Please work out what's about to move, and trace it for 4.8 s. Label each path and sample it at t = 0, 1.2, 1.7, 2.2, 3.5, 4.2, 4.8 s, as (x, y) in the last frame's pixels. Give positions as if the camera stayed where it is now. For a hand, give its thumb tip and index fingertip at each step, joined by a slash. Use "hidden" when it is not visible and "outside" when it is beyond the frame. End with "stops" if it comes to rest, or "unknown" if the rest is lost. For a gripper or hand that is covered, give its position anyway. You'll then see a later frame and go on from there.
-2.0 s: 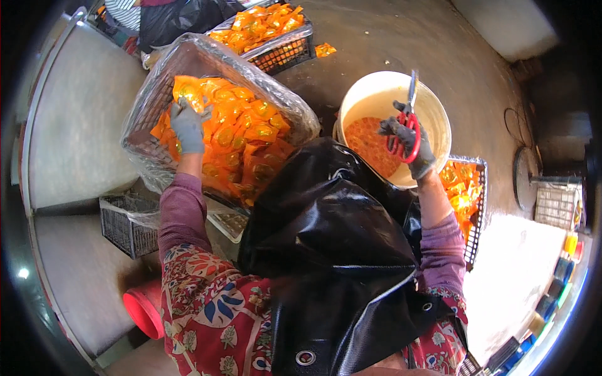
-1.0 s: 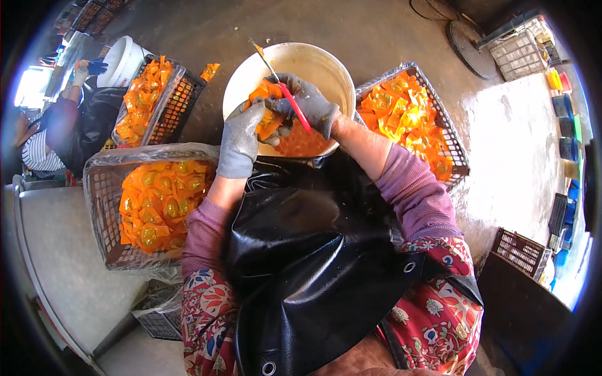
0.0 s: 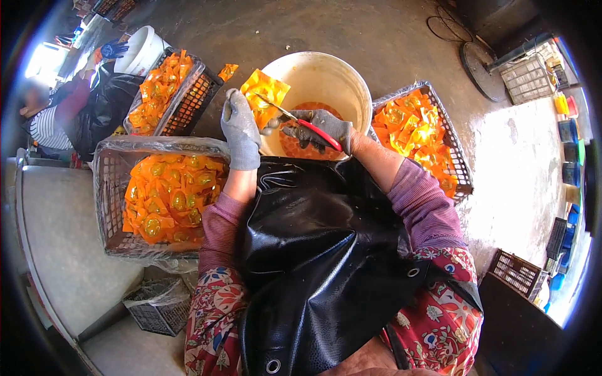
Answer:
red-handled scissors: (298, 120) (297, 120) (293, 119) (293, 118) hidden (313, 133) (304, 133)
orange egg packet: (264, 96) (273, 98) (274, 99) (270, 96) (380, 66) hidden hidden
left hand: (239, 90)/(251, 92) (262, 97)/(264, 93) (258, 91)/(259, 91) (260, 94)/(262, 90) (330, 88)/(336, 69) (164, 161)/(149, 163) (174, 175)/(172, 179)
right hand: (287, 133)/(283, 124) (289, 130)/(284, 117) (290, 120)/(275, 134) (278, 125)/(279, 132) (305, 130)/(305, 122) (306, 141)/(310, 130) (301, 141)/(303, 126)

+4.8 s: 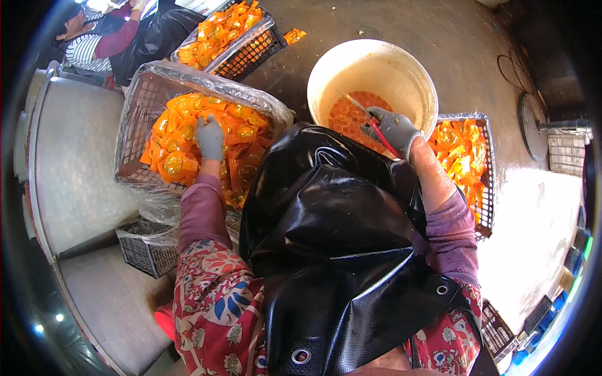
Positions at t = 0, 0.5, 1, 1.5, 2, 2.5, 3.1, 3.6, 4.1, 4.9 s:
red-handled scissors: (372, 121) (386, 89) (393, 87) (375, 109) (381, 106) (375, 107) (372, 107) (364, 113) (367, 115) (503, 148)
black plastic crate of orange wrappers: (459, 171) (459, 171) (459, 171) (459, 171) (459, 171) (459, 171) (459, 171) (459, 171) (459, 171) (464, 192)
orange egg packet: hidden (358, 84) (337, 65) (349, 67) (359, 69) (356, 76) (356, 76) (338, 68) (326, 53) hidden
left hand: (220, 113)/(216, 116) (350, 78)/(352, 77) (330, 61)/(344, 71) (331, 62)/(332, 65) (339, 67)/(343, 71) (337, 64)/(342, 71) (344, 67)/(344, 75) (326, 67)/(328, 67) (320, 54)/(329, 60) (271, 65)/(282, 68)
right hand: (366, 128)/(372, 115) (370, 91)/(363, 90) (374, 86)/(375, 84) (361, 111)/(357, 107) (370, 111)/(367, 97) (362, 112)/(359, 108) (365, 110)/(356, 118) (355, 122)/(355, 108) (367, 120)/(366, 116) (499, 153)/(502, 147)

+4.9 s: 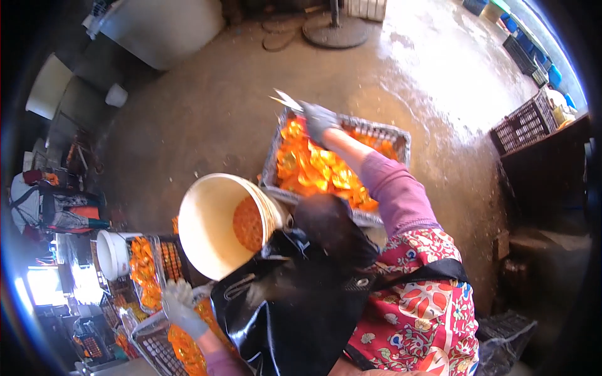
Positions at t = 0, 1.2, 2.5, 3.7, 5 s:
red-handled scissors: (301, 111) (366, 116) (206, 223) (205, 225) (221, 247)
black plastic crate of orange wrappers: (336, 167) (350, 167) (307, 186) stops
orange egg packet: hidden hidden hidden (202, 245) (184, 250)
left hand: (165, 291)/(172, 283) (231, 316)/(224, 317) (208, 329)/(212, 330) (197, 244)/(199, 241) (175, 259)/(179, 256)
right hand: (304, 118)/(301, 110) (362, 126)/(366, 116) (201, 226)/(204, 230) (205, 245)/(201, 234) (222, 259)/(218, 254)

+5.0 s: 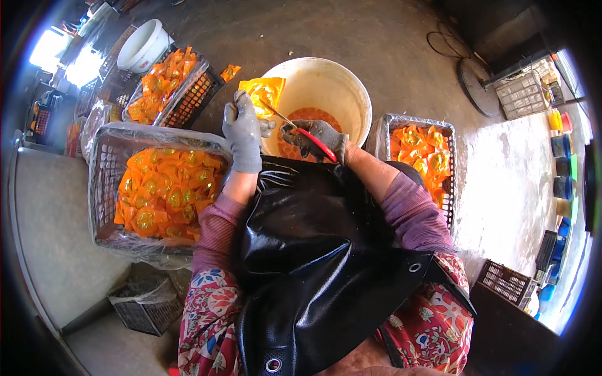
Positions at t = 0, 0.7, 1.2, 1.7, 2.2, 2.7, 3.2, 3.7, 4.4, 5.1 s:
red-handled scissors: (297, 128) (303, 125) (299, 123) (293, 126) (329, 145) (307, 136) (305, 134) (307, 138) (301, 105) (307, 105)
orange egg packet: (262, 96) (272, 99) (271, 99) (268, 97) (396, 77) hidden hidden hidden hidden hidden
orange egg packet: hidden hidden hidden hidden hidden hidden hidden hidden (275, 124) (290, 134)
left hand: (243, 95)/(246, 97) (253, 98)/(258, 101) (259, 96)/(266, 97) (256, 95)/(262, 96) (335, 90)/(332, 76) (135, 196)/(125, 200) (172, 165)/(166, 163) (159, 189)/(157, 194) (261, 124)/(272, 117) (284, 112)/(289, 114)
right hand: (290, 140)/(283, 130) (292, 134)/(287, 125) (292, 133)/(286, 123) (289, 128)/(282, 141) (298, 136)/(298, 128) (295, 146)/(300, 136) (297, 144)/(302, 133) (296, 148)/(301, 135) (288, 113)/(283, 105) (290, 114)/(291, 109)

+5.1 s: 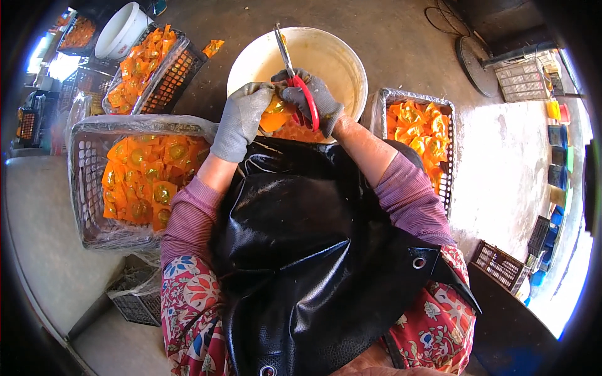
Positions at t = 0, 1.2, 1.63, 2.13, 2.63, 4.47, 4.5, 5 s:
red-handled scissors: (294, 79) (288, 102) (289, 103) (294, 104) (284, 102) (397, 106) (392, 103) (381, 101)
black plastic crate of orange wrappers: (419, 145) (419, 145) (419, 145) (419, 145) (419, 145) (418, 150) (414, 147) (416, 124)
orange egg packet: (276, 111) (246, 79) (254, 84) (270, 90) (259, 85) hidden hidden hidden
left hand: (268, 88)/(274, 89) (225, 77)/(236, 79) (235, 82)/(244, 81) (247, 86)/(251, 87) (244, 76)/(251, 74) (144, 151)/(157, 148) (145, 154)/(158, 150) (167, 173)/(165, 170)
right hand: (275, 90)/(276, 83) (272, 114)/(271, 101) (277, 114)/(276, 106) (279, 115)/(273, 99) (273, 114)/(269, 104) (377, 96)/(378, 94) (374, 97)/(374, 95) (375, 86)/(367, 91)

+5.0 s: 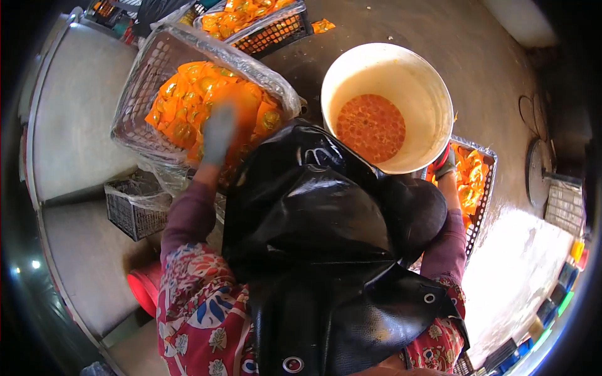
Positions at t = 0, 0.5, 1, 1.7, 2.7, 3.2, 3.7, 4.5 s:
red-handled scissors: (444, 152) (485, 126) (362, 82) (387, 83) (356, 104) (358, 101) stops
orange egg packet: hidden hidden (333, 85) (341, 78) (312, 55) (333, 57) (340, 67) (344, 69)
left hand: (231, 111)/(230, 108) (257, 98)/(254, 99) (320, 67)/(321, 71) (328, 57)/(329, 65) (299, 40)/(300, 46) (314, 48)/(320, 53) (325, 61)/(330, 66) (340, 62)/(345, 60)
right hand: (445, 137)/(436, 136) (477, 115)/(469, 117) (348, 84)/(345, 77) (366, 87)/(368, 79) (346, 105)/(343, 94) (343, 106)/(341, 101) (348, 106)/(348, 98) (349, 106)/(344, 104)

